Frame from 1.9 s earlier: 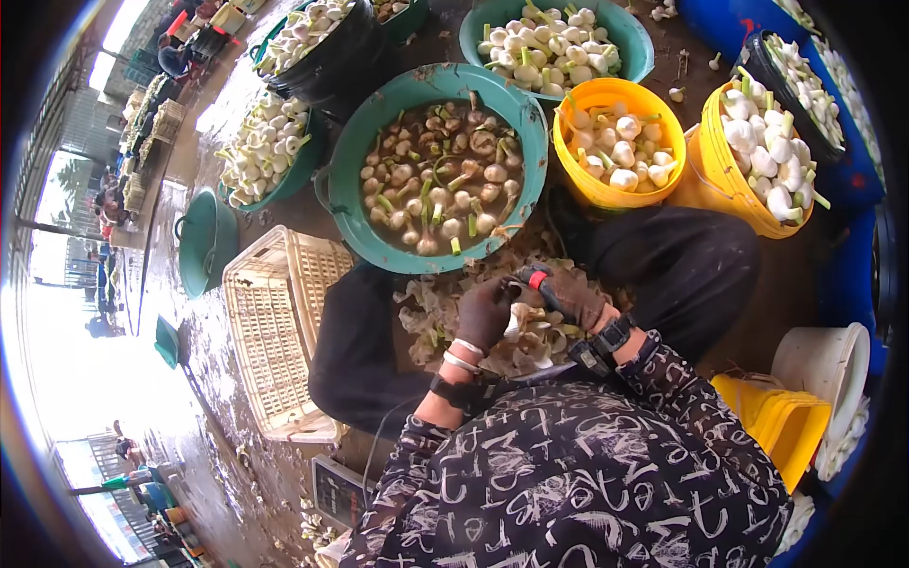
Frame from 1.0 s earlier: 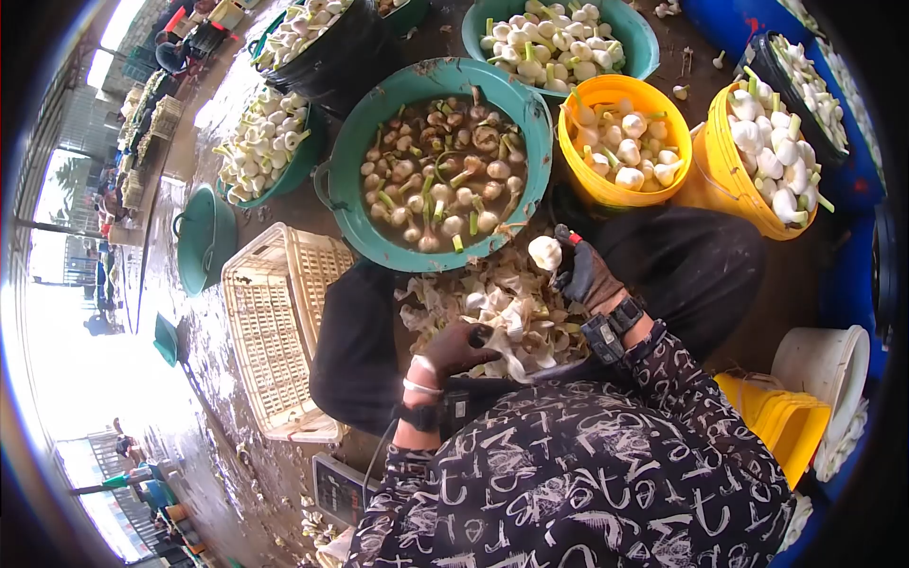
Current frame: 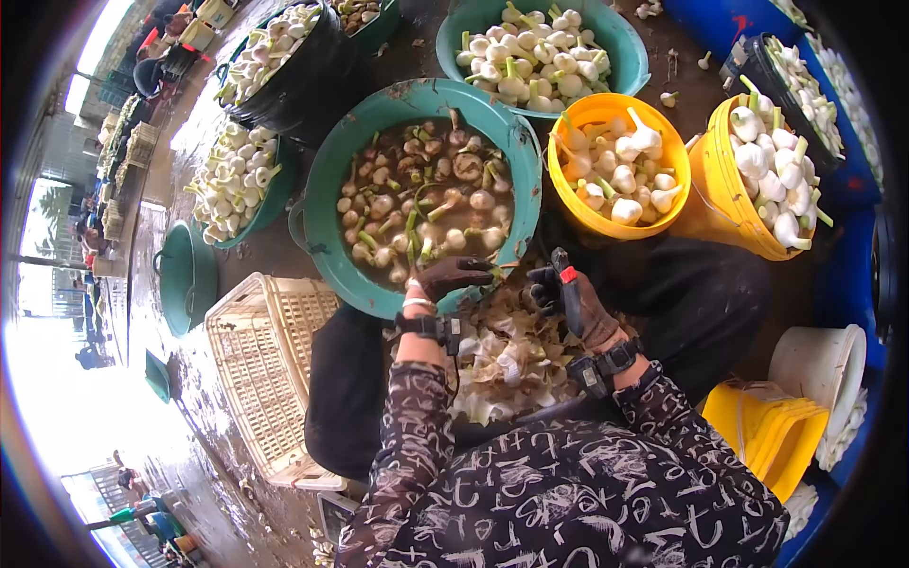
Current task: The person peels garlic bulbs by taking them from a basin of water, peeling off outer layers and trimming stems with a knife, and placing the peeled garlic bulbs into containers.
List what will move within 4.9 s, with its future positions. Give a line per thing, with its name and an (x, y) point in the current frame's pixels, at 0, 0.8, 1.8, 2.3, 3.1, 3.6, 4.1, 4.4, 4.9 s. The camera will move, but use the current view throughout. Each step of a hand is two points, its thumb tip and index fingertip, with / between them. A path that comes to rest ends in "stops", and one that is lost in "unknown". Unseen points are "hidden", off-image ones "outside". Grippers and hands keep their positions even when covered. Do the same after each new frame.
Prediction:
small knife with red-banded handle: (568, 277) (544, 286) (544, 330) (546, 311) (585, 258) (588, 237) (551, 271) (538, 296) (533, 326)
garlic bulb: (483, 270) (506, 277) (521, 322) (510, 319) (547, 265) (553, 42) hidden hidden hidden
garlic bulb: hidden hidden hidden hidden hidden hidden (465, 247) (508, 309) (514, 339)
left hand: (487, 269)/(486, 266) (524, 284)/(509, 265) (503, 322)/(503, 312) (479, 328)/(485, 322) (483, 253)/(464, 266) (485, 256)/(483, 243) (482, 246)/(464, 238) (535, 324)/(509, 286) (536, 359)/(513, 318)
right hand: (558, 253)/(532, 279) (535, 276)/(539, 276) (528, 329)/(518, 316) (524, 318)/(524, 317) (575, 247)/(555, 253) (583, 215)/(552, 235) (543, 255)/(534, 261) (519, 314)/(509, 297) (524, 321)/(534, 325)

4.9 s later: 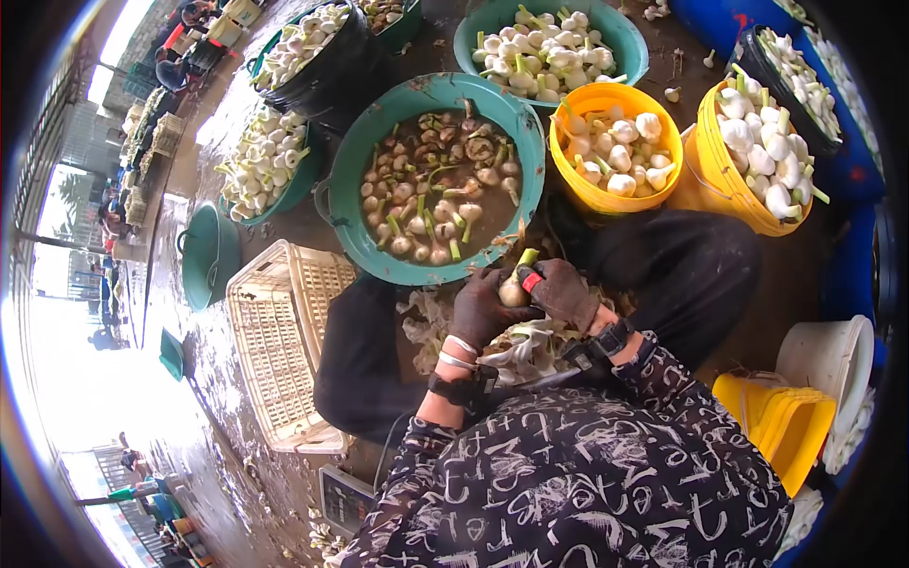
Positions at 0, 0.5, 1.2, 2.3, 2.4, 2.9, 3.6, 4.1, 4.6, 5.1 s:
small knife with red-banded handle: (531, 281) (548, 266) (522, 300) (576, 241) (592, 220) (611, 181) (587, 250) (574, 48) (524, 256) (545, 246)
garlic bulb: (513, 291) (537, 286) (512, 284) (553, 261) (569, 249) (589, 251) (618, 253) (557, 18) hidden hidden
garlic bulb: hidden hidden (476, 207) (476, 207) (476, 207) (476, 207) (476, 207) (476, 207) (479, 205) (492, 227)
left hand: (533, 310)/(511, 271) (525, 288)/(496, 252) (483, 279)/(489, 277) (493, 278)/(502, 287) (509, 281)/(509, 291) (536, 261)/(531, 256) (546, 234)/(544, 226) (477, 234)/(459, 232) (480, 224)/(472, 205) (507, 235)/(502, 224)
right hand: (522, 275)/(532, 281) (537, 268)/(529, 277) (520, 287)/(512, 272) (551, 267)/(553, 245) (582, 228)/(571, 223) (612, 186)/(630, 177) (586, 257)/(592, 249) (570, 50)/(564, 17) (512, 247)/(512, 244) (535, 242)/(539, 249)

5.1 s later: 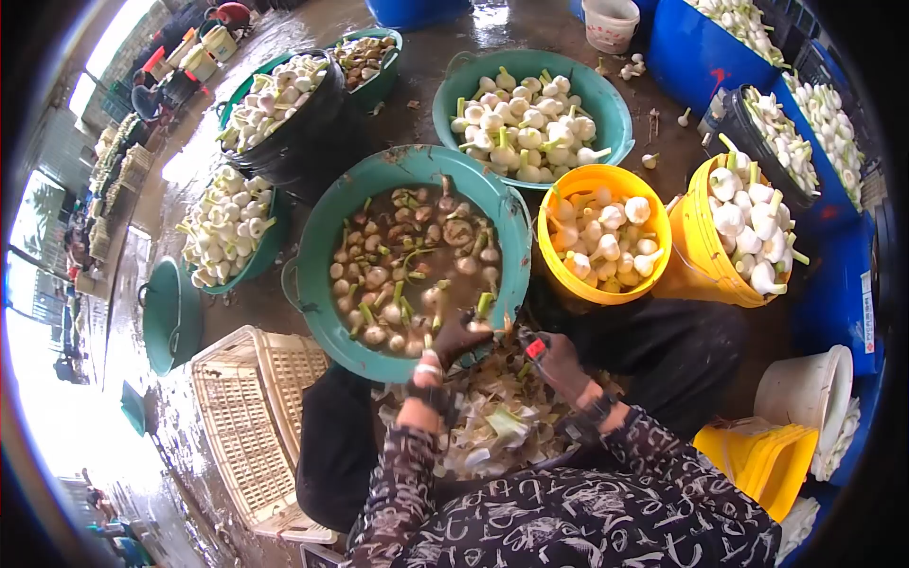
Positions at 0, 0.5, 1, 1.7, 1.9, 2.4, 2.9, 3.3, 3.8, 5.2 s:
small knife with red-banded handle: (535, 348) (519, 375) (527, 382) (516, 424) (522, 386) (534, 354) (575, 303) (503, 358) (522, 375) (534, 365)
garlic bulb: (477, 325) (501, 391) (517, 405) (495, 406) (499, 402) (510, 375) (554, 127) hidden hidden hidden
garlic bulb: hidden hidden hidden hidden hidden hidden hidden (477, 357) (485, 386) (507, 385)
left hand: (493, 334)/(485, 318) (518, 401)/(497, 372) (510, 401)/(477, 371) (478, 407)/(474, 389) (473, 402)/(478, 398) (475, 425)/(456, 421) (446, 330)/(437, 305) (477, 349)/(472, 342) (504, 394)/(490, 373) (495, 425)/(491, 413)
right hand: (525, 346)/(528, 350) (513, 374)/(515, 375) (513, 401)/(506, 387) (505, 414)/(489, 397) (506, 389)/(502, 380) (522, 368)/(515, 369) (561, 286)/(531, 293) (492, 351)/(493, 345) (510, 371)/(506, 374) (526, 360)/(519, 361)

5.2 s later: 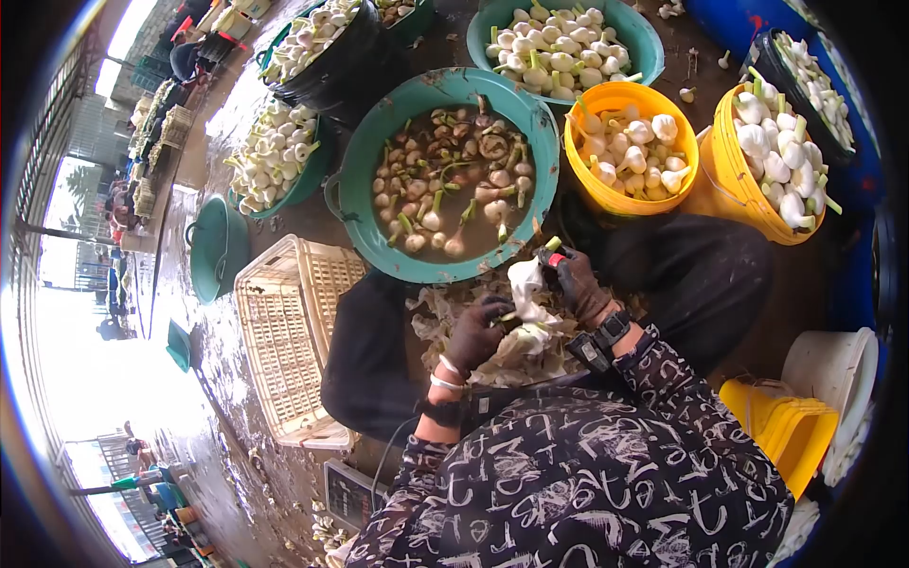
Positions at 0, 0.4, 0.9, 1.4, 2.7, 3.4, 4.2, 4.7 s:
small knife with red-banded handle: (554, 260) (571, 242) (570, 245) (551, 257) (631, 176) (529, 250) (544, 269) (543, 264)
garlic bulb: (525, 277) (540, 257) (540, 250) (528, 249) (567, 48) hidden hidden hidden
garlic bulb: hidden hidden hidden hidden hidden (508, 257) (509, 278) (531, 281)
left hand: (511, 317)/(509, 306) (495, 344)/(475, 329) (494, 285)/(487, 281) (519, 261)/(515, 267) (493, 223)/(508, 205) (532, 271)/(518, 245) (523, 280)/(517, 269) (521, 278)/(510, 262)
right hand: (545, 253)/(539, 255) (560, 238)/(544, 243) (559, 239)/(550, 258) (544, 244)/(543, 253) (620, 150)/(574, 144) (519, 239)/(530, 246) (535, 261)/(534, 271) (536, 259)/(522, 263)

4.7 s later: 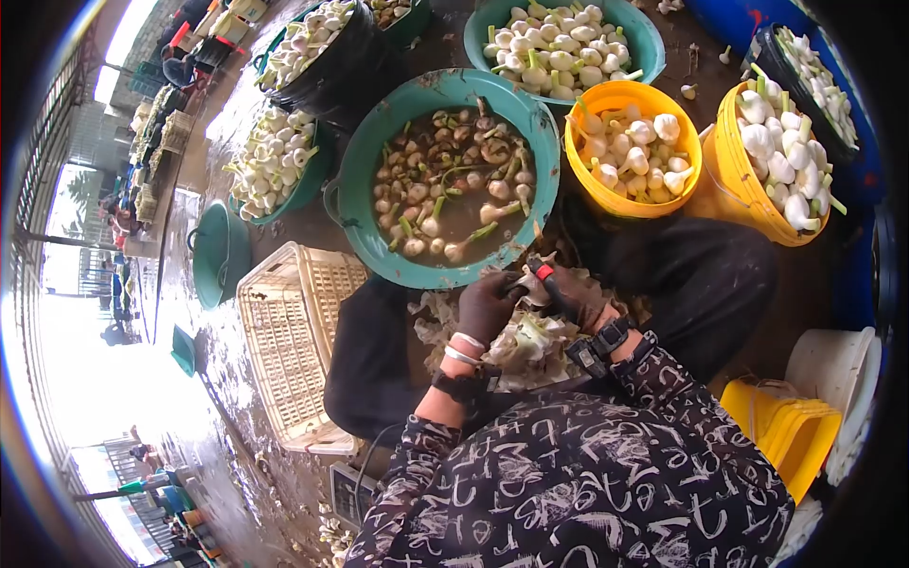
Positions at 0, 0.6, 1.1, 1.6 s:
small knife with red-banded handle: (544, 271) (523, 301) (566, 249) (560, 258)
garlic bulb: (533, 288) (511, 284) (536, 268) (535, 275)
left hand: (522, 285)/(511, 269) (483, 277)/(491, 279) (487, 349)/(483, 333) (507, 286)/(509, 282)
right hand: (537, 266)/(523, 270) (516, 291)/(511, 279) (557, 248)/(543, 255) (533, 280)/(529, 274)

